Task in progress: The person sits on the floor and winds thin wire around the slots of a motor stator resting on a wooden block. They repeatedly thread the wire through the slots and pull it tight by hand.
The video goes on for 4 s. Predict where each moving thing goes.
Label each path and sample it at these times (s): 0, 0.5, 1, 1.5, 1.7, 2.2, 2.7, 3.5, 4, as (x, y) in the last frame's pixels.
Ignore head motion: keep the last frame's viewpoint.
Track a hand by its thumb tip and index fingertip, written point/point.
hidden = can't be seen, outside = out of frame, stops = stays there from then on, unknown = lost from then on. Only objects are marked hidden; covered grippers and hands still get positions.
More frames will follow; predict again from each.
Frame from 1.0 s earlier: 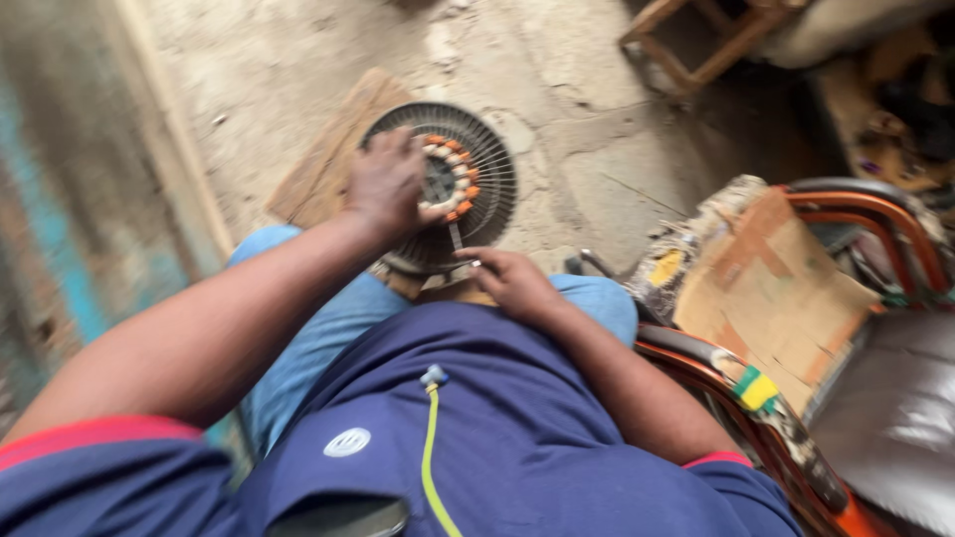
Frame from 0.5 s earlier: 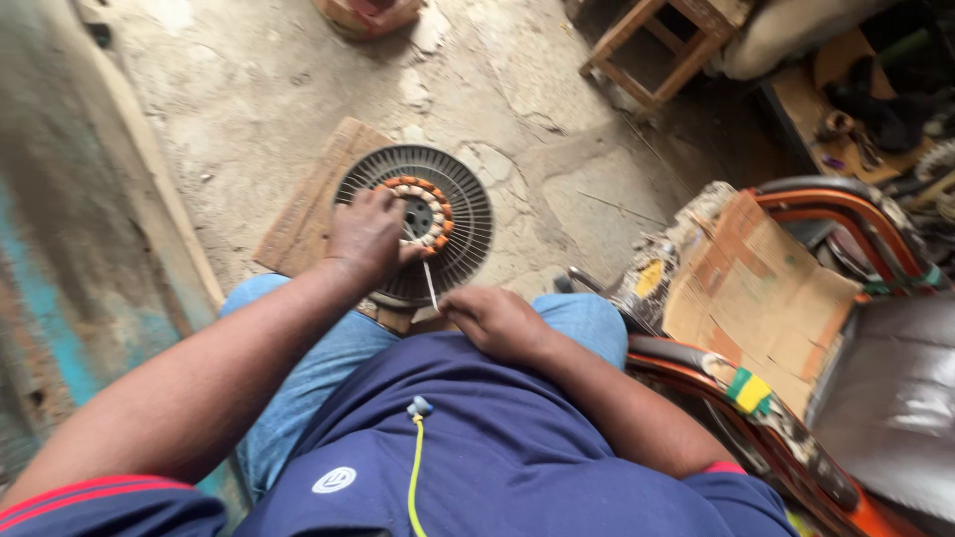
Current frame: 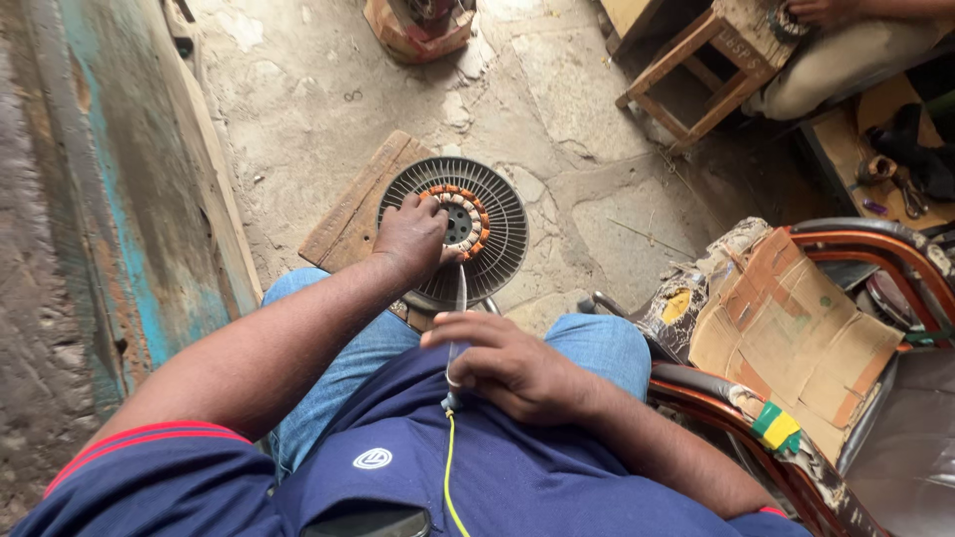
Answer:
thin white winding thread: (461, 295) (467, 309) (483, 308) (585, 284) (506, 262) (480, 263) (472, 271) (465, 276) (470, 255)
right hand: (470, 383)/(461, 382) (479, 381)/(474, 388) (541, 391)/(530, 390) (651, 325)/(674, 311) (632, 305)/(668, 289) (488, 293)/(495, 259) (482, 286)/(478, 274) (472, 302)/(468, 297) (487, 273)/(471, 278)

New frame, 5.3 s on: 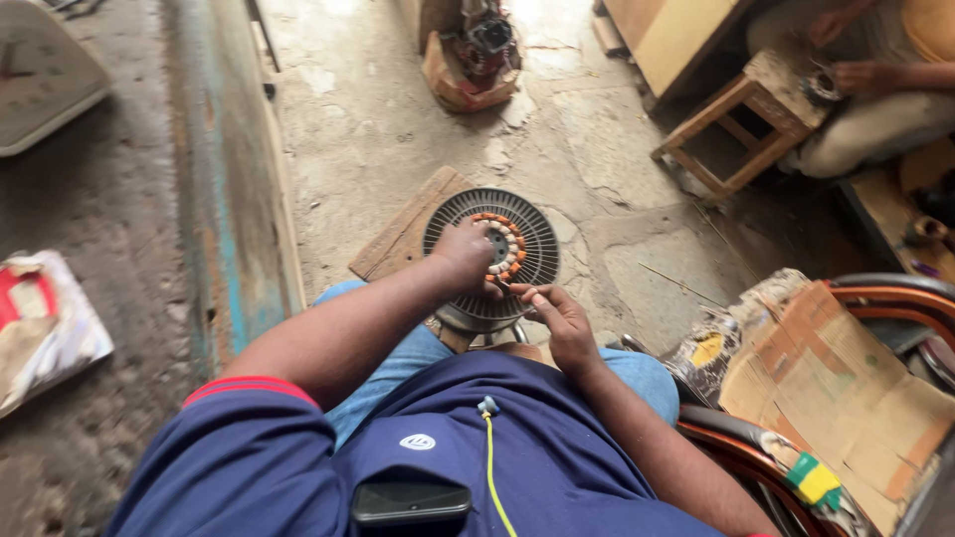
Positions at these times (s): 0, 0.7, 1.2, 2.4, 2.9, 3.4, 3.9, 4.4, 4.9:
thin white winding thread: (504, 286) (568, 267) (614, 267) (536, 349) (590, 375) (581, 368) (532, 357) (524, 360) (509, 349)
left hand: (496, 296)/(479, 259) (516, 196)/(507, 200) (528, 185)/(543, 180) (582, 323)/(580, 319) (597, 342)/(596, 325) (611, 327)/(596, 313) (537, 303)/(532, 276) (486, 300)/(496, 274) (491, 280)/(491, 272)
right hand: (537, 297)/(522, 298) (622, 343)/(609, 339) (711, 359)/(707, 348) (587, 349)/(575, 336) (612, 334)/(603, 322) (615, 329)/(623, 331) (603, 327)/(613, 332) (587, 332)/(597, 334) (543, 262)/(546, 262)

